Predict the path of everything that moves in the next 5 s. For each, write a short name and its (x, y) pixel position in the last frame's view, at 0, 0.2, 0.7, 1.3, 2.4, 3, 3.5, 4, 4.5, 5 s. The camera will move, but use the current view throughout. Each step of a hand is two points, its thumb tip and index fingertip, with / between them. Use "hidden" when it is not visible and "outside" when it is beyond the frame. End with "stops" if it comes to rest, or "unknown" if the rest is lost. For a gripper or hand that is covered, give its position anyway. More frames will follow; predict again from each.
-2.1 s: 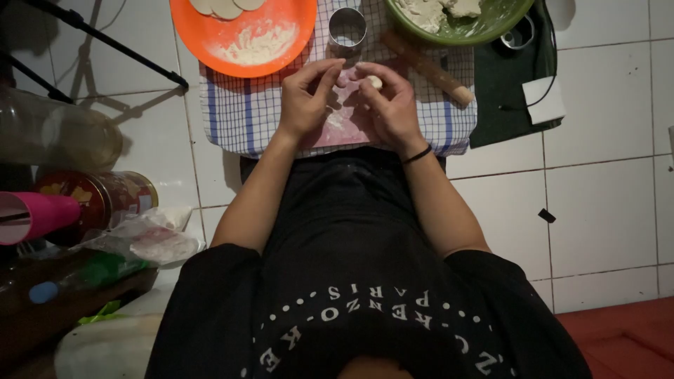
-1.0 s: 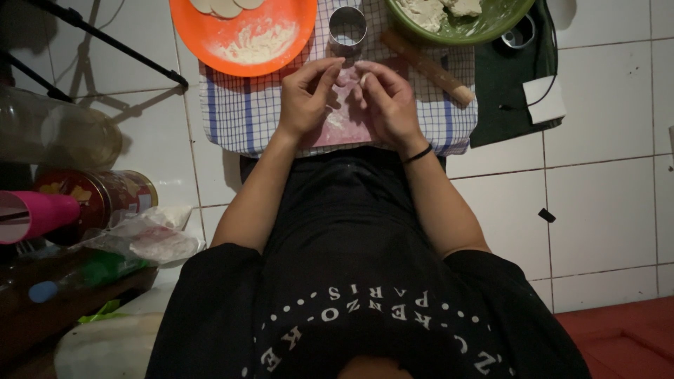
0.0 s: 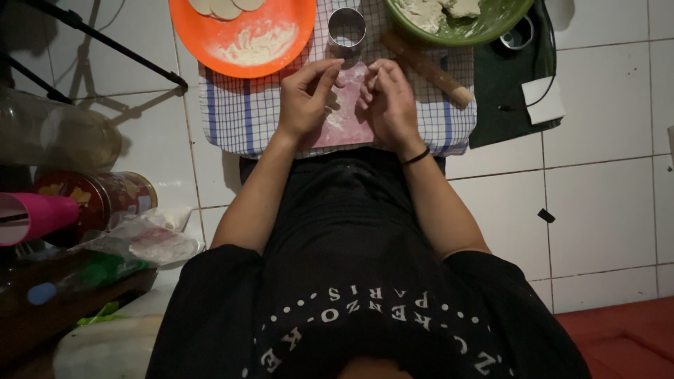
small white piece of dough: (373, 78) (377, 82) hidden hidden (356, 75) (355, 82) (359, 88) (354, 95) (351, 81) (352, 76)
left hand: (339, 74)/(343, 63) (339, 75)/(343, 63) (340, 75)/(344, 64) (365, 94)/(369, 81) (348, 85)/(352, 65) (356, 92)/(355, 78) (359, 103)/(359, 88) (365, 107)/(365, 87) (353, 89)/(354, 69) (350, 85)/(351, 72)
right hand: (382, 71)/(375, 67) (368, 80)/(366, 62) (408, 71)/(396, 106) (370, 86)/(374, 44) (369, 76)/(361, 70) (362, 85)/(363, 72) (360, 97)/(360, 59) (356, 93)/(353, 72) (368, 76)/(354, 56) (359, 85)/(355, 76)

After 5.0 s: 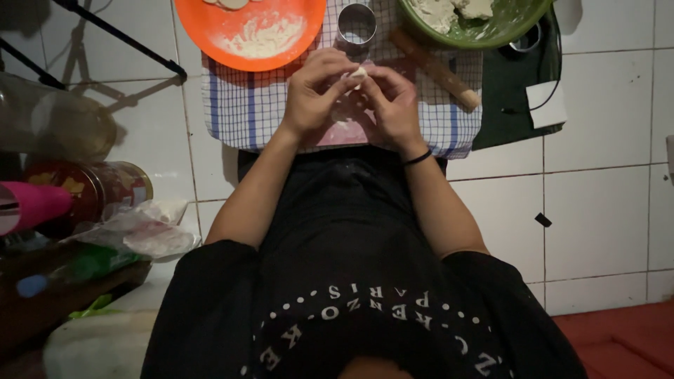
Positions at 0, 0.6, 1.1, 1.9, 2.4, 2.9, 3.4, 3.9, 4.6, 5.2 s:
left hand: (356, 84)/(358, 71) (357, 82)/(356, 55) (353, 87)/(353, 60) (356, 86)/(359, 62) (354, 83)/(360, 71) (351, 82)/(357, 61) (357, 83)/(363, 56) (353, 81)/(364, 68) (349, 74)/(360, 66) (355, 81)/(364, 70)
right hand: (364, 83)/(361, 75) (362, 86)/(362, 67) (356, 93)/(353, 71) (355, 91)/(360, 73) (359, 95)/(365, 50) (359, 94)/(362, 58) (359, 91)/(370, 49) (355, 97)/(368, 46) (362, 88)/(379, 45) (358, 96)/(369, 45)

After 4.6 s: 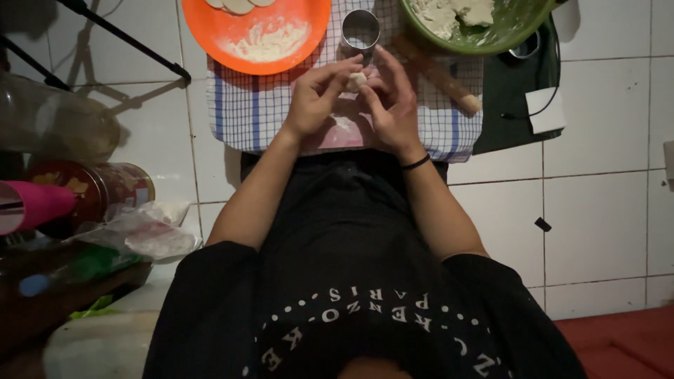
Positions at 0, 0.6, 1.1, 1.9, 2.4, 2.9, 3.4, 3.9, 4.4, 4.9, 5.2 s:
left hand: (348, 78)/(360, 69) (355, 85)/(364, 74) (354, 85)/(365, 66) (354, 92)/(366, 83) (351, 80)/(355, 73) (353, 85)/(363, 70) (354, 86)/(365, 79) (353, 83)/(362, 57) (342, 73)/(358, 62) (349, 85)/(353, 69) (353, 85)/(352, 59)
right hand: (361, 91)/(378, 49) (357, 99)/(369, 49) (360, 96)/(371, 50) (356, 103)/(366, 55) (355, 95)/(376, 48) (352, 102)/(367, 51) (352, 106)/(363, 53) (356, 95)/(375, 47) (362, 87)/(382, 45) (354, 93)/(367, 53) (354, 94)/(369, 50)

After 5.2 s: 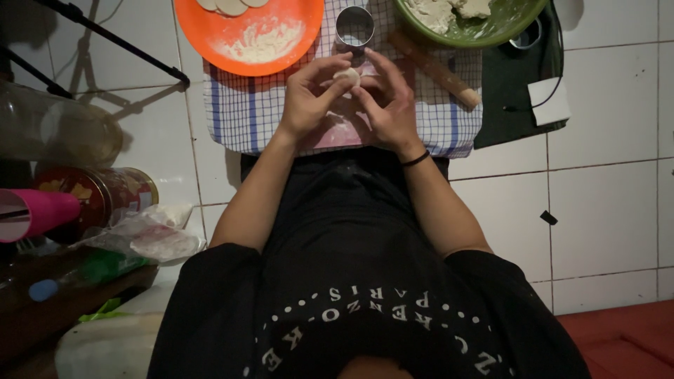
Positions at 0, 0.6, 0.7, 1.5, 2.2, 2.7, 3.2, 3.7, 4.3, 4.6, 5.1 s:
small white piece of dough: (347, 78) (348, 78) (348, 79) (239, 46) (245, 51) (241, 49) (240, 52) (249, 47) (258, 52) (258, 48) (315, 59)
left hand: (351, 85)/(350, 59) (350, 94)/(352, 64) (345, 88)/(348, 68) (239, 41)/(228, 37) (246, 55)/(233, 42) (243, 51)/(233, 40) (239, 38)/(233, 27) (245, 40)/(241, 20) (254, 51)/(249, 43) (251, 40)/(245, 40) (303, 56)/(307, 51)
right hand: (353, 93)/(367, 49) (354, 91)/(363, 58) (353, 93)/(362, 57) (355, 90)/(355, 63) (355, 90)/(353, 66) stops

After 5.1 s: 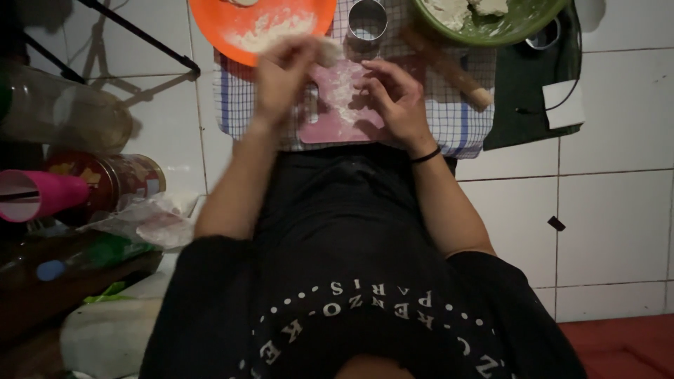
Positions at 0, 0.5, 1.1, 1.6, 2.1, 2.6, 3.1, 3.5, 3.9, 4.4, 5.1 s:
small white piece of dough: (327, 52) (367, 77) (365, 79) (367, 82) (364, 89) (352, 82) (351, 83) (359, 84) (358, 84) (359, 78) (360, 71)
left hand: (315, 49)/(320, 43) (362, 74)/(360, 68) (359, 72)/(359, 71) (362, 85)/(369, 70) (364, 92)/(372, 79) (359, 85)/(362, 50) (361, 85)/(365, 70) (362, 85)/(363, 68) (358, 84)/(361, 70) (353, 72)/(354, 62) (351, 68)/(356, 46)
right hand: (368, 83)/(364, 64) (364, 80)/(365, 76) (354, 87)/(366, 53) (361, 98)/(369, 53) (359, 100)/(360, 53) (358, 97)/(369, 50) (356, 99)/(369, 44) (358, 99)/(371, 49) (357, 97)/(368, 51) (413, 94)/(411, 83) (372, 87)/(386, 52)

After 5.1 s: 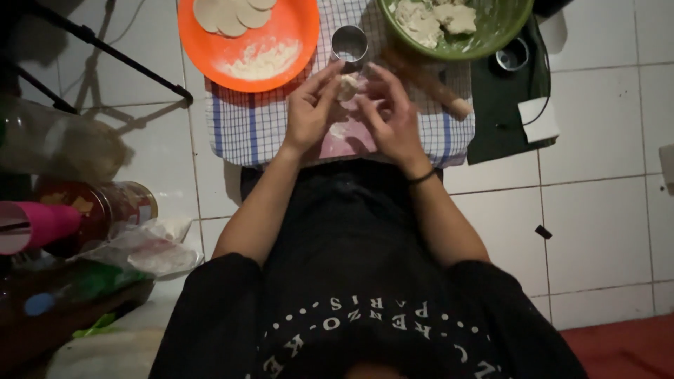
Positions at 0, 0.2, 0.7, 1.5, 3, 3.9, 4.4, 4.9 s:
left hand: (338, 85)/(342, 64) (338, 85)/(343, 64) (347, 90)/(346, 82) (342, 85)/(345, 76) (348, 91)/(352, 81) (346, 88)/(352, 81) (345, 92)/(355, 78) (348, 91)/(355, 74)
right hand: (360, 101)/(370, 68) (355, 101)/(359, 74) (353, 96)/(354, 85) (350, 101)/(358, 61) (347, 103)/(354, 62) (346, 99)/(357, 60) (348, 109)/(350, 64) (348, 101)/(358, 64)

